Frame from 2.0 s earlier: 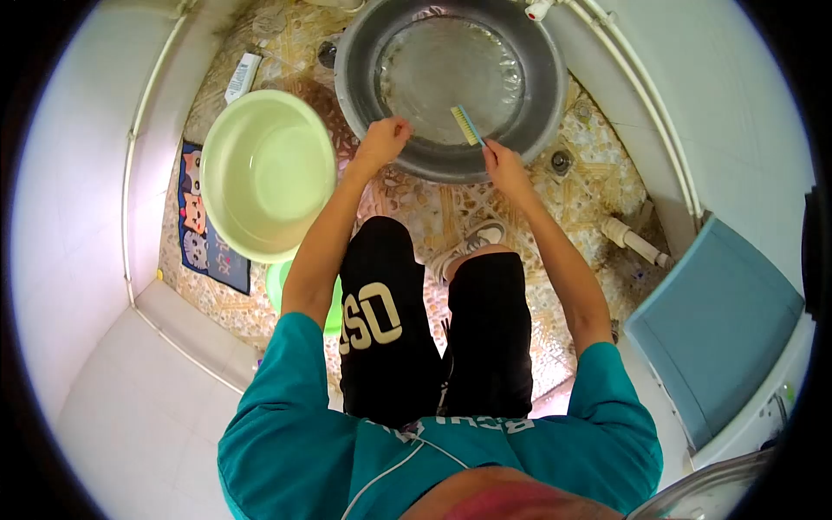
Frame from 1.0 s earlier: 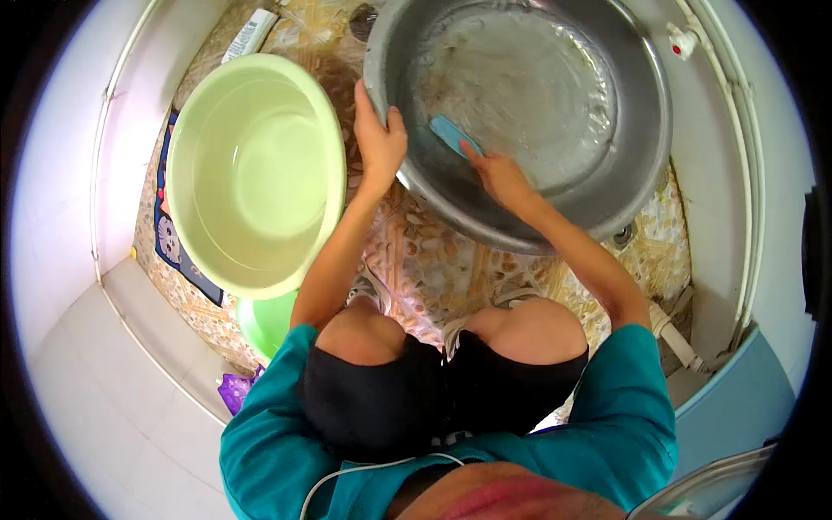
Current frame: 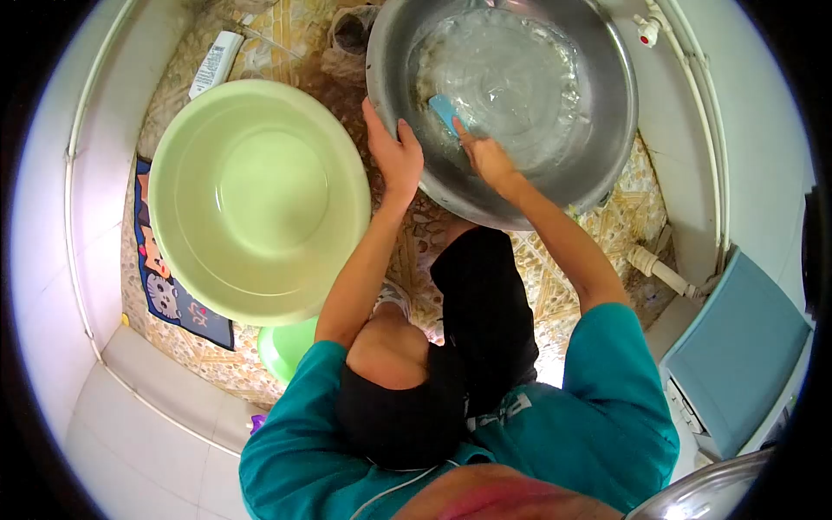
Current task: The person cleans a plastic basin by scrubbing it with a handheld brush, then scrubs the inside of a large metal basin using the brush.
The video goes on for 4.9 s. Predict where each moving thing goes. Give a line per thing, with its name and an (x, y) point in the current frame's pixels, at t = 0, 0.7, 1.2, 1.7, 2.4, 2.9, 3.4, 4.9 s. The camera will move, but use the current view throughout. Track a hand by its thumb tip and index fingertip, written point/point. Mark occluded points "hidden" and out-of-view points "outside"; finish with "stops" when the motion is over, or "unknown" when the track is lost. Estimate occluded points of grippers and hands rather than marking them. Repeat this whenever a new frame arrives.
blue scrub brush: (447, 117) (407, 65) (397, 86) (400, 142) (449, 104) (484, 110) (430, 157) (489, 110)
large metal basin: (502, 94) (508, 98) (506, 95) (506, 95) (503, 104) (505, 111) (504, 104) (502, 99)
left hand: (403, 121)/(369, 99) (394, 130)/(372, 119) (367, 129)/(377, 111) (364, 139)/(388, 140) (399, 111)/(393, 116) (401, 147)/(414, 150) (371, 151)/(400, 143) (409, 141)/(411, 153)
right hand: (466, 146)/(457, 116) (415, 100)/(415, 73) (424, 126)/(415, 90) (448, 168)/(418, 139) (472, 135)/(462, 107) (503, 141)/(496, 116) (472, 186)/(443, 161) (509, 141)/(503, 112)

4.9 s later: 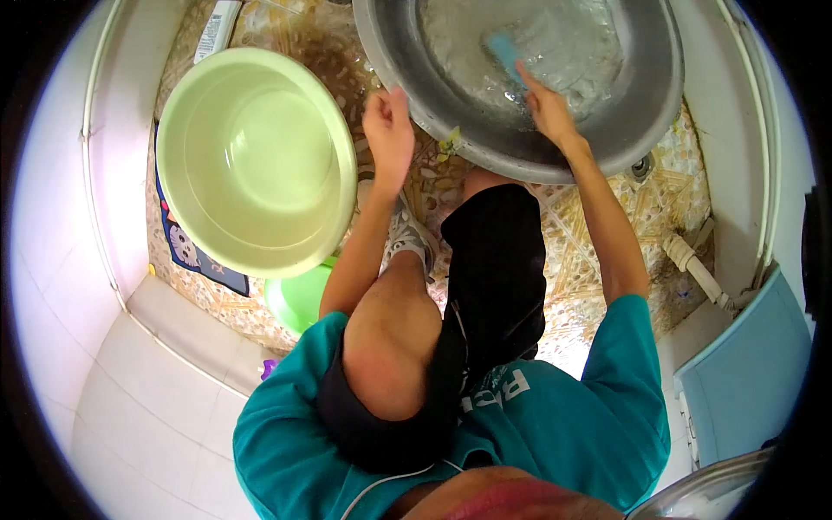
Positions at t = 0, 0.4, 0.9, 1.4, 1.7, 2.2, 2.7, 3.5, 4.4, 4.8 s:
blue scrub brush: (507, 58) (466, 76) (458, 46) (491, 43) (502, 53) (409, 78) (444, 75) (481, 112) (434, 65) (457, 83)
left hand: (398, 91)/(404, 103) (427, 151)/(425, 162) (377, 89)/(401, 110) (401, 118)/(404, 112) (393, 99)/(395, 93) (362, 73)/(384, 61) (411, 70)/(398, 60) (388, 38)/(382, 33) (415, 100)/(405, 97) (382, 55)/(372, 55)
right hand: (531, 94)/(523, 61) (495, 109)/(481, 78) (485, 80)/(475, 50) (516, 90)/(508, 57) (528, 91)/(521, 62) (466, 125)/(433, 90) (492, 101)/(463, 71) (523, 134)/(491, 105) (472, 97)/(450, 69) (510, 110)/(472, 87)

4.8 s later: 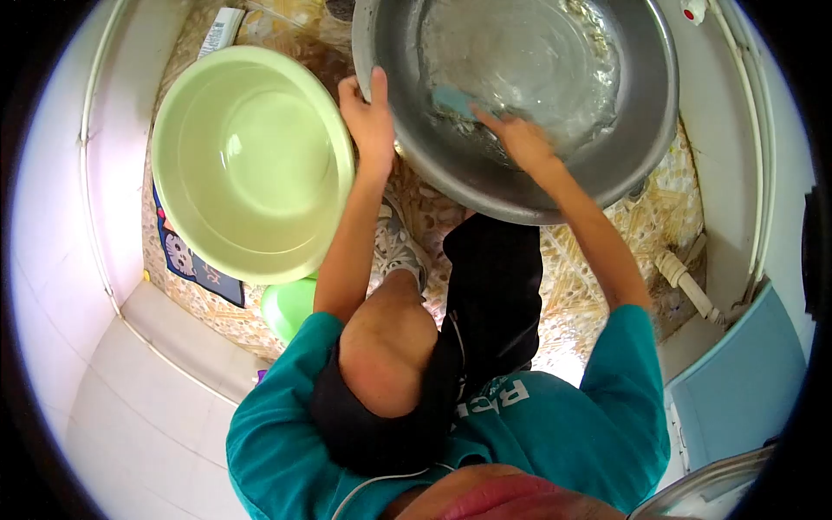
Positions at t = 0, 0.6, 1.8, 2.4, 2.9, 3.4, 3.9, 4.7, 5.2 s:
blue scrub brush: (459, 104) (464, 130) (469, 106) (449, 165) (419, 149) (520, 69) (503, 71) (438, 149) (455, 110)
left hand: (387, 76)/(377, 75) (387, 66)/(379, 62) (381, 92)/(385, 100) (357, 147)/(397, 136) (357, 144)/(391, 137) (416, 160)/(425, 154) (372, 83)/(382, 95) (357, 117)/(378, 110) (403, 105)/(392, 91)
right hand: (510, 132)/(473, 109) (512, 153)/(475, 127) (510, 135)/(482, 108) (492, 187)/(456, 162) (484, 176)/(439, 154) (544, 115)/(527, 83) (518, 111)/(508, 82) (494, 171)/(453, 146) (496, 141)/(463, 115)

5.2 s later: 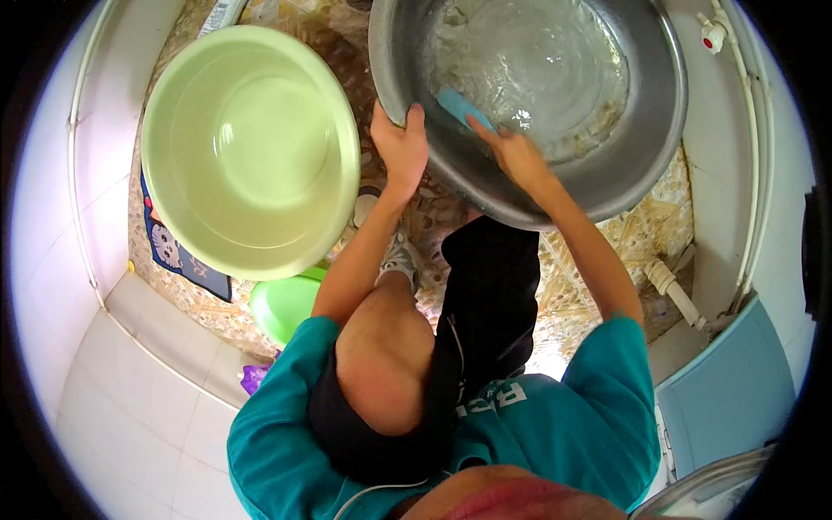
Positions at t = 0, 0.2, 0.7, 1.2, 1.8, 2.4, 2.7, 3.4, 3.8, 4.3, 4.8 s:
blue scrub brush: (463, 110) (483, 98) (449, 66) (461, 86) (477, 129) (450, 86) (473, 122) (432, 128) (439, 133) (447, 71) (398, 73)
left hand: (415, 103)/(404, 87) (411, 93)/(402, 76) (410, 89)/(399, 74) (412, 94)/(404, 75) (443, 148)/(435, 129) (430, 130)/(423, 122) (382, 85)/(403, 84) (359, 105)/(400, 99) (359, 104)/(399, 97) (358, 99)/(405, 91) (355, 98)/(405, 83)
right hand: (501, 145)/(472, 117) (518, 138)/(484, 108) (485, 114)/(462, 75) (493, 128)/(472, 93) (512, 163)/(489, 132) (478, 126)/(462, 92) (502, 158)/(485, 128) (480, 167)/(444, 136) (489, 168)/(456, 137) (476, 107)/(469, 73) (456, 129)/(418, 87)

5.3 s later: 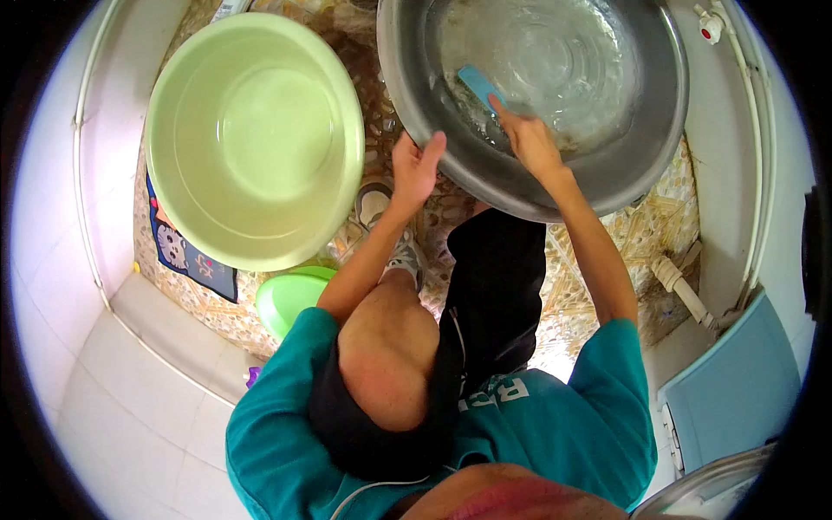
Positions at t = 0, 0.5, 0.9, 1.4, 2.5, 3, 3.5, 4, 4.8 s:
blue scrub brush: (481, 90) (461, 80) (495, 126) (479, 101) (470, 84) (479, 95) (480, 112) (446, 73) (400, 66)
left hand: (441, 134)/(439, 129) (441, 126)/(424, 109) (414, 74)/(408, 73) (413, 63)/(404, 61) (412, 70)/(405, 71) (419, 86)/(405, 79) (376, 91)/(406, 89) (369, 90)/(404, 85) (355, 94)/(408, 87)
right hand: (514, 128)/(495, 96) (490, 115)/(473, 87) (537, 153)/(506, 124) (518, 136)/(488, 108) (503, 124)/(483, 91) (515, 135)/(496, 103) (509, 138)/(495, 110) (469, 111)/(465, 80) (452, 119)/(416, 73)

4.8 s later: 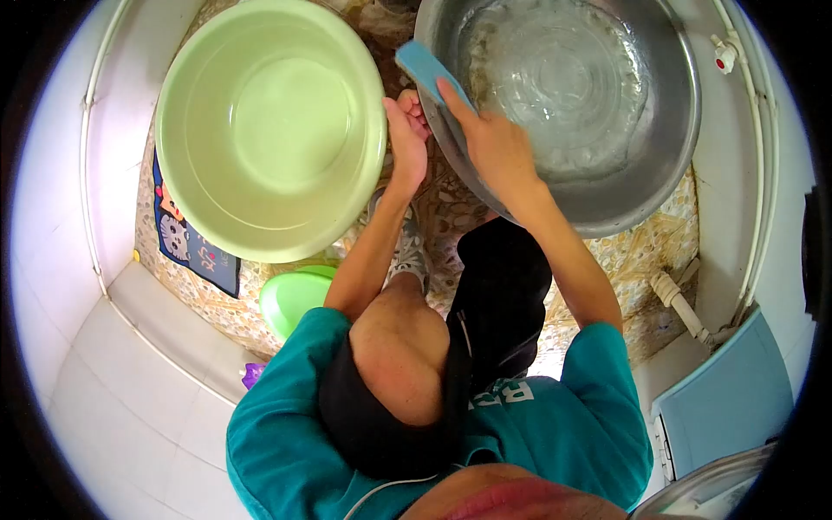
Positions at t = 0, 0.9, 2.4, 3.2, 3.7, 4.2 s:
blue scrub brush: (429, 73) (469, 125) (485, 98) (500, 140) (521, 91) (499, 113)
large metal basin: (558, 91) (558, 97) (561, 103) (566, 107) (552, 98) (556, 101)
left hand: (382, 97)/(433, 94) (418, 91)/(431, 110) (459, 127)/(440, 114) (456, 76)/(434, 65) (434, 72)/(419, 64) (443, 83)/(411, 66)
right hand: (475, 129)/(446, 82) (496, 163)/(488, 128) (511, 146)/(495, 111) (531, 178)/(513, 143) (535, 140)/(526, 102) (513, 150)/(506, 117)

